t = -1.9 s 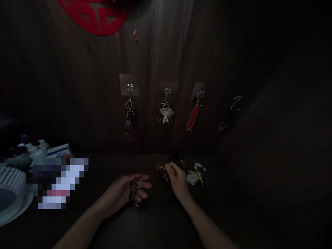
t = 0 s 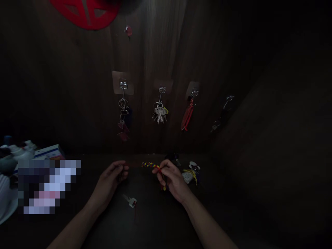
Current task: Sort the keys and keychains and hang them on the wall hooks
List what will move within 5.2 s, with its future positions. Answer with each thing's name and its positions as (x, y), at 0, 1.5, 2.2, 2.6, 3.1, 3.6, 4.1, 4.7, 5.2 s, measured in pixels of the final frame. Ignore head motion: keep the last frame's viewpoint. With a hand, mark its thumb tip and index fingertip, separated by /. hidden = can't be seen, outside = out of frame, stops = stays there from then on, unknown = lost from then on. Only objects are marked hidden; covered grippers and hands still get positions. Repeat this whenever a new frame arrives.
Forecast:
red and yellow braided cord keychain: (148, 165) (134, 176) (133, 178) (132, 179) (133, 179) (135, 175) (134, 175) (132, 177) (131, 178)
left hand: (125, 167)/(124, 162) (133, 172)/(127, 159) (132, 171)/(128, 161) (130, 170)/(126, 160) (127, 167)/(129, 161) (129, 168)/(129, 164) (131, 169)/(131, 165) (130, 169)/(124, 156) (129, 170)/(122, 154)
right hand: (160, 170)/(162, 168) (141, 187)/(141, 189) (142, 194)/(139, 200) (142, 195)/(139, 201) (139, 185)/(142, 194) (145, 176)/(145, 178) (144, 182)/(143, 185) (141, 189)/(140, 196) (141, 194)/(140, 200)

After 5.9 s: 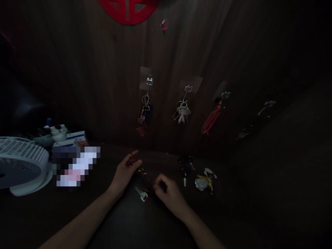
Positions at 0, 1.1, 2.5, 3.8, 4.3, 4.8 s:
right hand: (155, 186)/(156, 189) (156, 180)/(155, 185) (156, 180)/(155, 182) (157, 185)/(154, 188) (157, 187)/(154, 189) (157, 182)/(154, 184)

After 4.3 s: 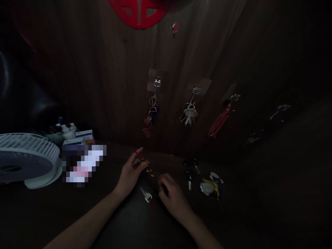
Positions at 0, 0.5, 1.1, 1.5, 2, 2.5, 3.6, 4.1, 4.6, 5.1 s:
left hand: (147, 162)/(142, 148) (145, 159)/(142, 149) (145, 159)/(142, 150) (145, 158)/(141, 149) (145, 158)/(142, 149) (147, 160)/(143, 150) (145, 160)/(142, 149) (144, 159)/(142, 158) (144, 159)/(142, 159) (150, 165)/(147, 164)
right hand: (162, 188)/(159, 191) (162, 184)/(159, 186) (160, 184)/(157, 183) (162, 183)/(156, 180) (161, 182)/(157, 184) (164, 182)/(160, 185) (164, 186)/(161, 190) (162, 180)/(159, 180) (162, 185)/(154, 189) (159, 184)/(157, 184)

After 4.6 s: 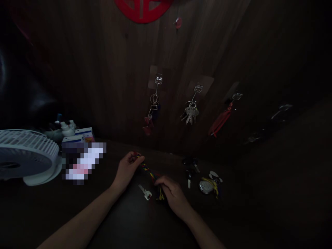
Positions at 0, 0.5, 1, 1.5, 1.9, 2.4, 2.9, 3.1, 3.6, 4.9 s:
red and yellow braided cord keychain: (149, 172) (152, 173) (156, 174) (154, 170) (154, 170) (154, 170) (152, 168) (153, 169) (152, 174) (168, 175)
left hand: (144, 157)/(142, 157) (150, 163)/(147, 162) (153, 168)/(154, 157) (149, 163)/(149, 153) (148, 163)/(147, 152) (147, 161)/(146, 150) (146, 162)/(147, 148) (148, 162)/(148, 150) (149, 164)/(146, 151) (154, 169)/(155, 162)
right hand: (162, 183)/(154, 187) (159, 182)/(157, 182) (164, 184)/(160, 184) (165, 182)/(163, 185) (165, 184)/(164, 186) (165, 183)/(163, 185) (162, 181)/(159, 183) (161, 181)/(159, 183) (161, 182)/(159, 186) (169, 172)/(159, 175)

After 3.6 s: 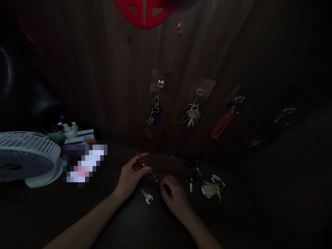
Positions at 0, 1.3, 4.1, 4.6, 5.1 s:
red and yellow braided cord keychain: (154, 177) (169, 179) (236, 128) (228, 132) (228, 130)
left hand: (150, 167)/(147, 154) (155, 172)/(157, 165) unknown
right hand: (163, 186)/(160, 190) (171, 176)/(161, 178) (240, 144)/(246, 142) (218, 160)/(218, 156) (197, 177)/(194, 172)

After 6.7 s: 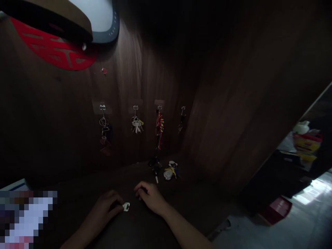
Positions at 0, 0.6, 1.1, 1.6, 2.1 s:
silver key with red string: (125, 207) (128, 193) (130, 191) (130, 188) (134, 190)
left hand: (125, 206)/(125, 209) (127, 196)/(127, 195) (125, 189)/(125, 185) (124, 189)/(125, 181) (125, 188)/(131, 188)
right hand: (139, 191)/(133, 192) (135, 199)/(129, 189) (137, 191)/(133, 189) (133, 198)/(134, 180) (136, 189)/(135, 191)

